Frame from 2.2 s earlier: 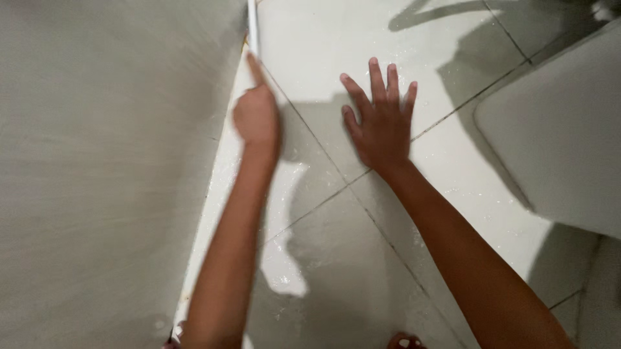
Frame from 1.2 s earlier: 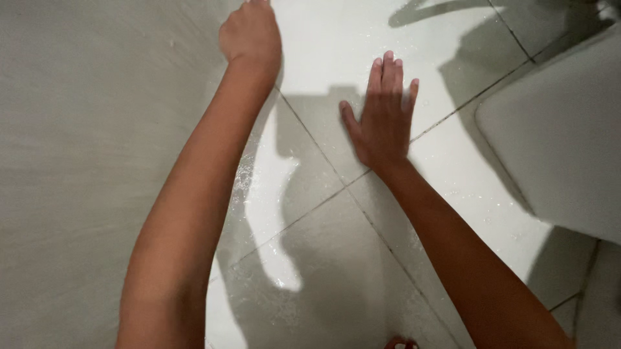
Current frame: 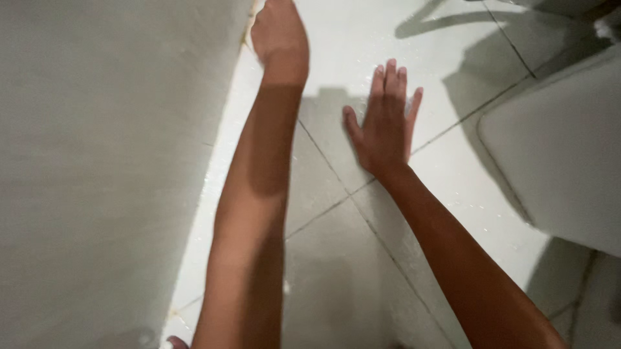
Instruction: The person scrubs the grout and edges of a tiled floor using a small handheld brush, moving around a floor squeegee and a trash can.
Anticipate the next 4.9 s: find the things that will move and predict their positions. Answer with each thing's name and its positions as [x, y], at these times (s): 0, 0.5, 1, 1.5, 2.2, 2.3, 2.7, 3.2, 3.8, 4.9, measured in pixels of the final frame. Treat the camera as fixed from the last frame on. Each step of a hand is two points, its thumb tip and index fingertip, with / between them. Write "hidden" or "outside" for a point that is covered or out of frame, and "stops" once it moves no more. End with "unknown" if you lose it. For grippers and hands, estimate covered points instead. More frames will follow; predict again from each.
white scrub brush with dark bristles: [312, 1] outside outside outside outside outside outside outside outside [340, 187]
left hand: [282, 16]/[282, 23] [284, 17]/[283, 18] [262, 12]/[261, 1] [276, 2]/outside outside outside outside outside outside [329, 229]/[336, 182]
right hand: [345, 108]/[382, 68] [343, 101]/[366, 59] [333, 103]/[327, 73] [335, 106]/[329, 73] [333, 105]/[327, 71] [333, 105]/[328, 71] [332, 106]/[326, 73] [333, 105]/[327, 71] [333, 105]/[328, 71] [337, 229]/[343, 179]

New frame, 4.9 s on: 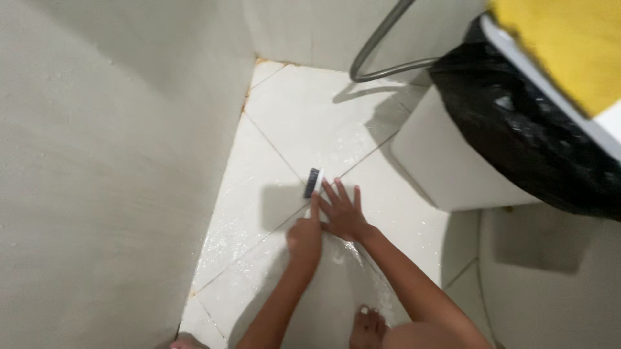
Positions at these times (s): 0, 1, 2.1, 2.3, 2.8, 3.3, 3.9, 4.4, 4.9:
white scrub brush with dark bristles: [313, 198] [247, 116] [269, 127] [274, 142] [282, 126] [242, 135] [243, 145] [244, 125] [248, 105]
left hand: [309, 229]/[310, 194] [246, 131]/[241, 113] [268, 148]/[262, 127] [271, 166]/[265, 142] [270, 151]/[268, 123] [246, 161]/[237, 133] [248, 165]/[237, 141] [242, 155]/[237, 129] [249, 136]/[240, 109]
right hand: [313, 226]/[315, 192] [285, 209]/[285, 166] [286, 209]/[287, 165] [286, 209]/[286, 166] [287, 204]/[286, 158] [289, 202]/[288, 154] [287, 198]/[283, 146] stops

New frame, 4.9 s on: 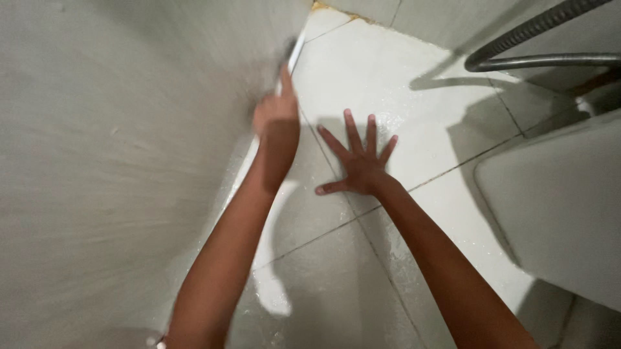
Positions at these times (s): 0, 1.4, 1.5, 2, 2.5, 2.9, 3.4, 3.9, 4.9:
white scrub brush with dark bristles: [289, 66] [298, 58] [275, 122] [284, 87] [294, 54] [278, 96] [314, 56] [371, 41] [375, 51]
left hand: [283, 109]/[278, 70] [296, 91]/[289, 55] [276, 143]/[246, 125] [280, 121]/[274, 89] [289, 94]/[281, 64] [278, 138]/[265, 103] [318, 81]/[311, 50] [340, 48]/[369, 27] [355, 74]/[362, 42]

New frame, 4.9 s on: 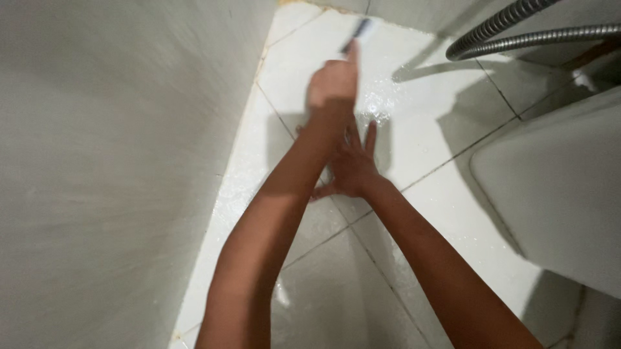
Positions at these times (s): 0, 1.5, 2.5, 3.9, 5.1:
white scrub brush with dark bristles: [353, 47] [347, 15] [333, 16] [327, 131] [361, 15]
left hand: [334, 73]/[338, 39] [369, 13]/[372, 27] [354, 1]/[362, 16] [340, 121]/[340, 146] [344, 133]/[337, 96]
right hand: [307, 207]/[305, 131] [304, 179]/[305, 130] [307, 193]/[305, 130] [371, 174]/[375, 145] [366, 18]/[364, 12]

